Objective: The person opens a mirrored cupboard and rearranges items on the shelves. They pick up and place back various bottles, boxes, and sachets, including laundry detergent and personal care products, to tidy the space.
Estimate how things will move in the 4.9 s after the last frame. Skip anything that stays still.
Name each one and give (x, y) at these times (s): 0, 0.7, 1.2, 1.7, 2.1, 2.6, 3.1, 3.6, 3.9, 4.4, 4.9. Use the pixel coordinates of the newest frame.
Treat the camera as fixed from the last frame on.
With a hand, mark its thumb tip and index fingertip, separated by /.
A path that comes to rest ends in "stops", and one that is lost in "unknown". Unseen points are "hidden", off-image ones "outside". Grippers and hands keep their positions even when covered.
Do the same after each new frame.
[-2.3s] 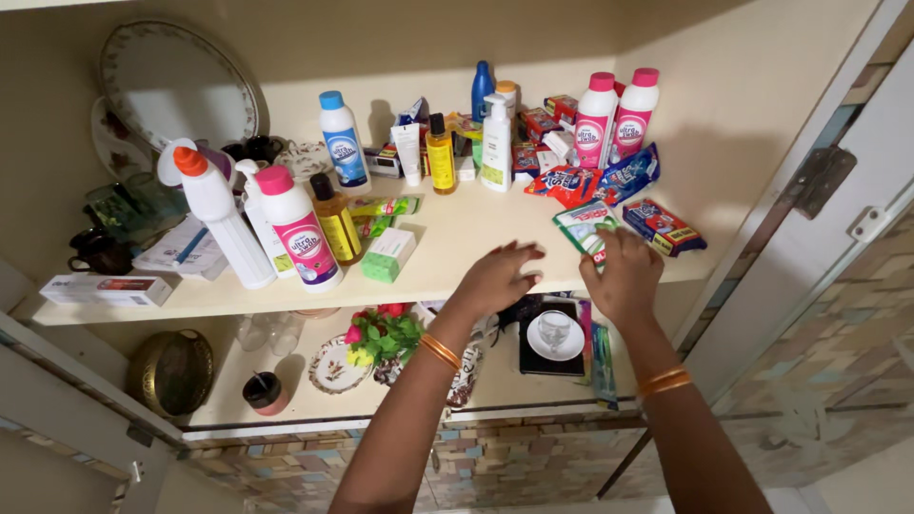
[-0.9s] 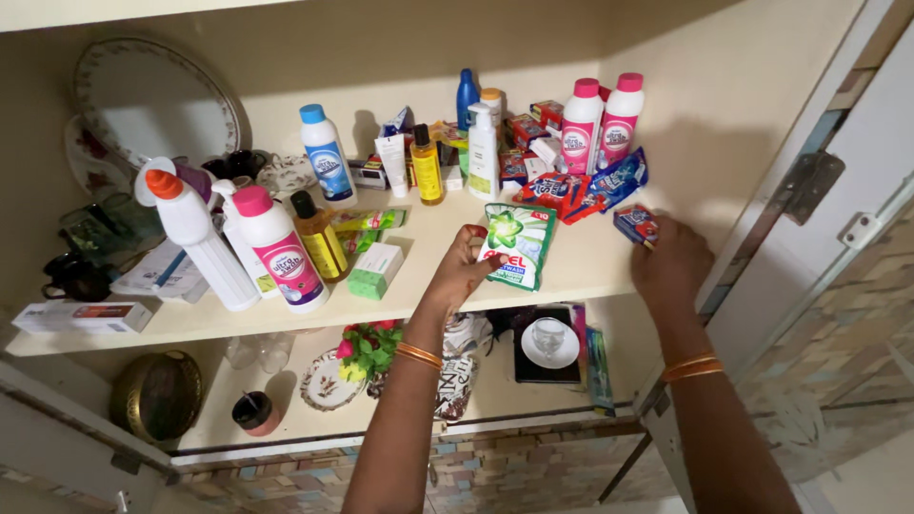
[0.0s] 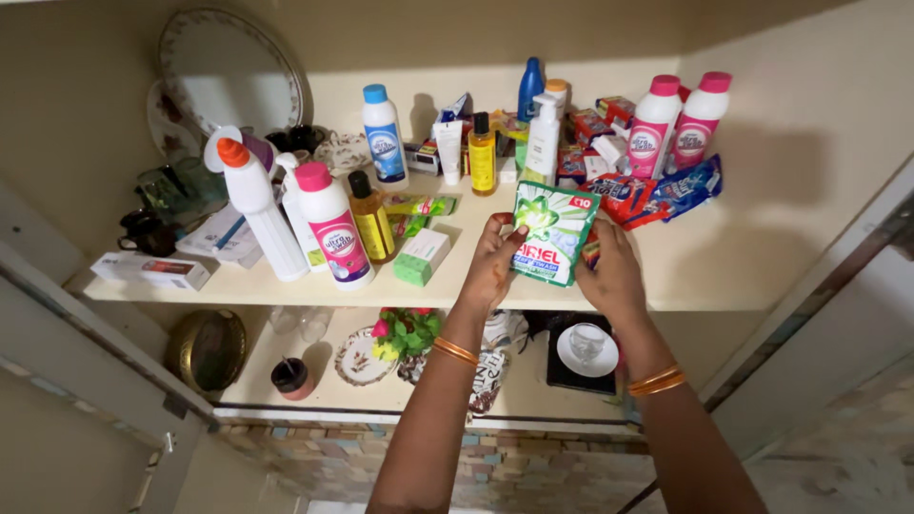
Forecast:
green Ariel detergent sachet: (550, 234) (547, 227) (550, 227) (553, 230) (558, 229) (553, 227) (556, 227) (599, 208) (610, 203) (540, 232) (545, 243)
left hand: (526, 231)/(520, 220) (529, 231)/(523, 223) (524, 230)/(535, 216) (541, 238)/(539, 218) (557, 269)/(539, 215) (555, 261)/(541, 218) (546, 244)/(545, 232) (539, 237)/(541, 222) (544, 241)/(549, 226) (528, 236)/(530, 222) (514, 224)/(529, 225)
right hand: (579, 259)/(591, 221) (577, 254)/(583, 253) (587, 250)/(585, 249) (596, 242)/(593, 242) (602, 239)/(599, 237) (599, 241)/(595, 239) (580, 259)/(581, 248) (625, 234)/(635, 216) (609, 242)/(622, 224) (574, 268)/(590, 225) (598, 242)/(592, 226)

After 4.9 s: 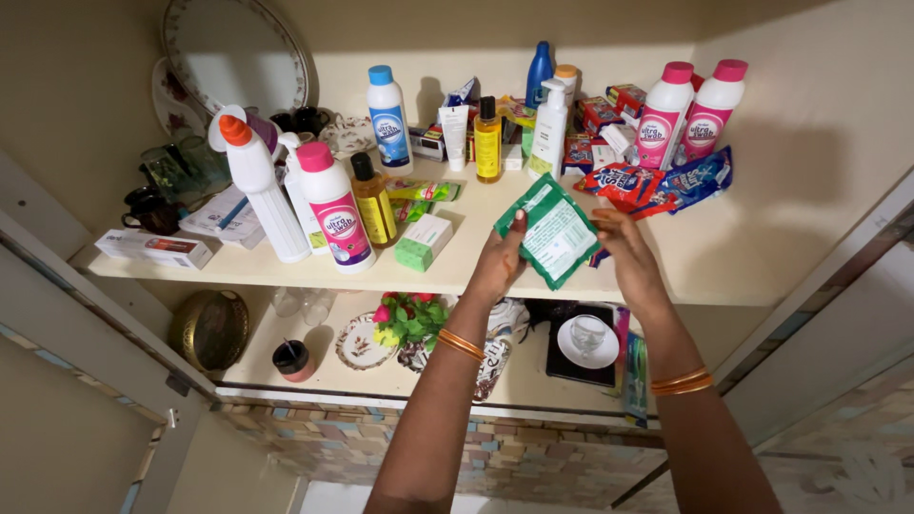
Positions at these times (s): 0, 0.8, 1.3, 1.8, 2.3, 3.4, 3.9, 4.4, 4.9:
green Ariel detergent sachet: (548, 231) (551, 227) (552, 225) (552, 226) (551, 225) (378, 321) (372, 321) (429, 230) (426, 209)
blue and red wrapped detergent bar: hidden hidden hidden hidden hidden (515, 227) (413, 227) (425, 237) (438, 248)
left hand: (517, 211)/(532, 213) (555, 248)/(556, 231) (551, 242)/(550, 224) (550, 241)/(549, 225) (547, 238)/(547, 225) (356, 322)/(355, 302) (346, 328)/(341, 303) (413, 267)/(381, 220) (405, 287)/(376, 237)
right hand: (602, 231)/(597, 214) (586, 239)/(585, 238) (584, 244)/(584, 240) (583, 245)/(583, 239) (581, 248)/(583, 239) (517, 241)/(525, 218) (413, 239)/(435, 198) (451, 222)/(464, 185) (458, 210)/(468, 189)

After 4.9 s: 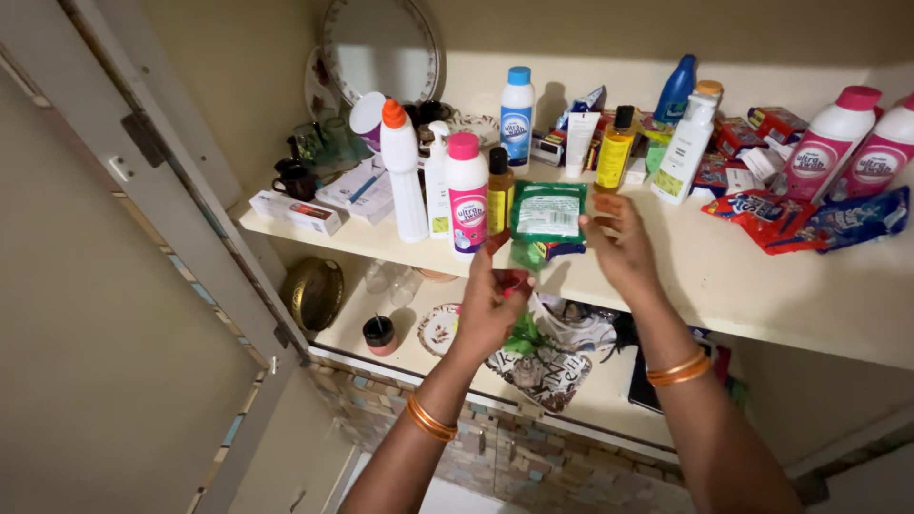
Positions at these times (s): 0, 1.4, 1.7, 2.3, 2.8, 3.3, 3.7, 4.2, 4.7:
orange and white Surf Excel sachet: hidden (767, 209) (770, 215) (763, 248) (840, 231) (766, 229) (756, 231) (770, 228) (783, 240)
orange and white Surf Excel sachet: hidden hidden hidden (693, 219) (708, 233) (695, 236) hidden hidden hidden
blue Surf Excel Matic sachet: (861, 220) (861, 220) (861, 220) (861, 220) (861, 220) (861, 220) (861, 220) (810, 261) (829, 245)
left hand: (527, 284)/(506, 232) (710, 259)/(722, 226) (712, 259)/(727, 229) (713, 226)/(722, 226) (699, 225)/(710, 218) (714, 233)/(713, 210) (700, 236)/(698, 213) (690, 217)/(700, 207) (691, 226)/(691, 199)
right hand: (583, 218)/(596, 198) (761, 236)/(821, 228) (760, 237)/(795, 247) (737, 278)/(744, 252) (836, 247)/(833, 237) (744, 278)/(734, 264) (782, 258)/(804, 230) (803, 244)/(824, 269) (809, 267)/(832, 251)

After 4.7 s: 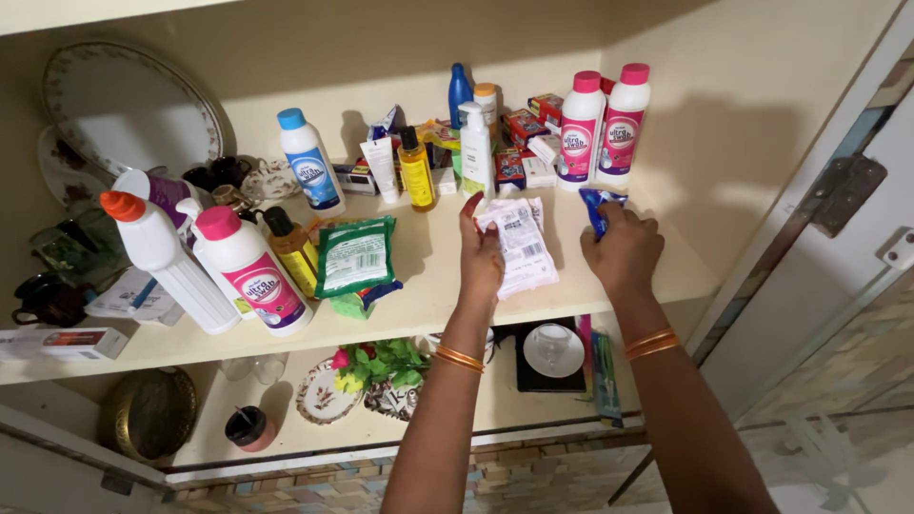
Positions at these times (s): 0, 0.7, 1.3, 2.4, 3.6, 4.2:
orange and white Surf Excel sachet: (520, 243) (528, 287) stops
blue Surf Excel Matic sachet: (598, 210) (540, 231) (547, 236) (556, 255) (581, 247) (536, 224)
left hand: (493, 223)/(486, 198) (519, 218)/(526, 242) (520, 224)/(523, 231) (539, 236)/(540, 234) (564, 249)/(554, 255) (529, 239)/(532, 240)
right hand: (593, 231)/(605, 212) (549, 241)/(543, 224) (563, 224)/(564, 223) (563, 223)/(551, 246) (603, 202)/(583, 218) (553, 234)/(551, 223)

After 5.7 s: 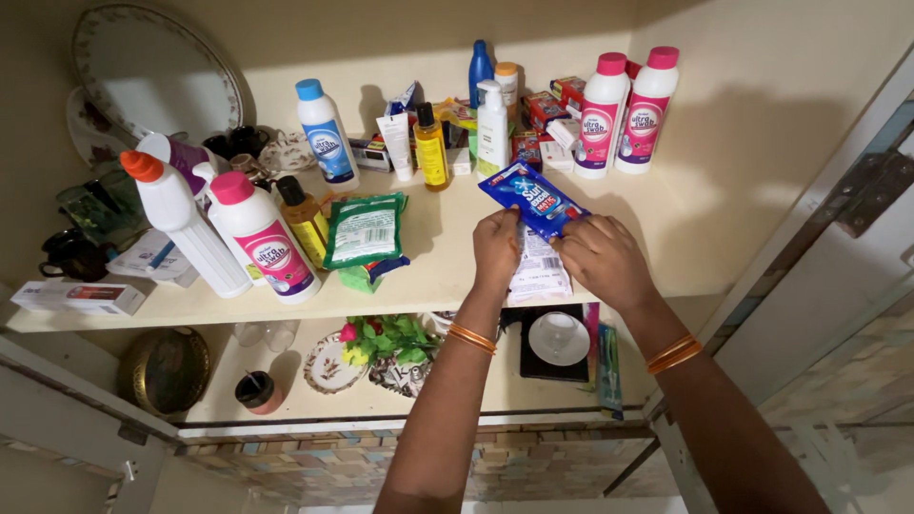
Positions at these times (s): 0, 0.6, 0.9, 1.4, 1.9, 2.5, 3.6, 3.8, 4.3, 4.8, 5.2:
orange and white Surf Excel sachet: (540, 266) (540, 266) (531, 240) (508, 249) (521, 253) (523, 292) (357, 250) (362, 261) (362, 231) (362, 204) (362, 204)
blue Surf Excel Matic sachet: (534, 200) (547, 197) (617, 186) (529, 226) (539, 221) (532, 227) (380, 199) (382, 208) (371, 225) (354, 221) (388, 129)
left hand: (514, 205)/(522, 234) (539, 223)/(542, 206) (532, 228)/(518, 187) (507, 220)/(483, 184) (527, 211)/(519, 194) (502, 227)/(495, 211) (345, 300)/(303, 261) (357, 294)/(306, 253) (383, 280)/(355, 238) (342, 287)/(317, 240) (376, 199)/(367, 157)
right hand: (558, 253)/(556, 245) (579, 220)/(572, 198) (637, 194)/(629, 188) (536, 290)/(536, 224) (549, 268)/(544, 218) (540, 270)/(538, 208) (363, 208)/(387, 168) (369, 209)/(384, 169) (383, 262)/(396, 205) (394, 252)/(392, 208) (397, 258)/(393, 214)

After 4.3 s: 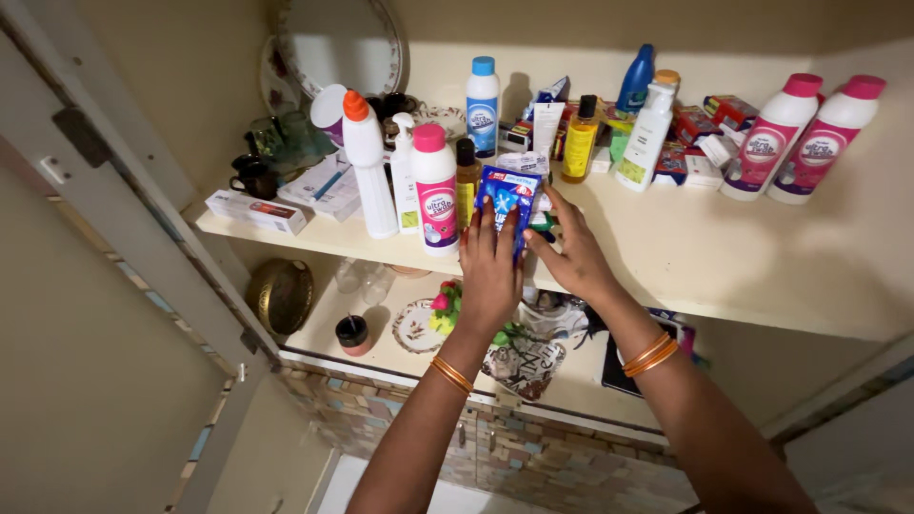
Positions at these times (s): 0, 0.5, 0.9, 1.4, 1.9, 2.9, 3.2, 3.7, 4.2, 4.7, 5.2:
orange and white Surf Excel sachet: (513, 205) (513, 179) stops
blue Surf Excel Matic sachet: (507, 203) (497, 195) (550, 113) (539, 185) (535, 180) (527, 171) stops
left hand: (524, 254)/(511, 207) (489, 251)/(483, 202) (539, 175)/(544, 132) (545, 189)/(529, 165) (567, 201)/(562, 166) (600, 258)/(607, 215) (600, 257)/(605, 219) (696, 256)/(669, 207) (684, 201)/(660, 183) (667, 203)/(652, 187) (668, 208)/(659, 192)
right hand: (527, 237)/(549, 186) (538, 230)/(543, 188) (535, 237)/(539, 195) (541, 235)/(560, 182) (568, 214)/(560, 188) (728, 276)/(760, 251) (722, 267)/(762, 248) (721, 259)/(756, 227) (723, 186)/(792, 152) (732, 167)/(806, 128) (722, 171)/(797, 128)

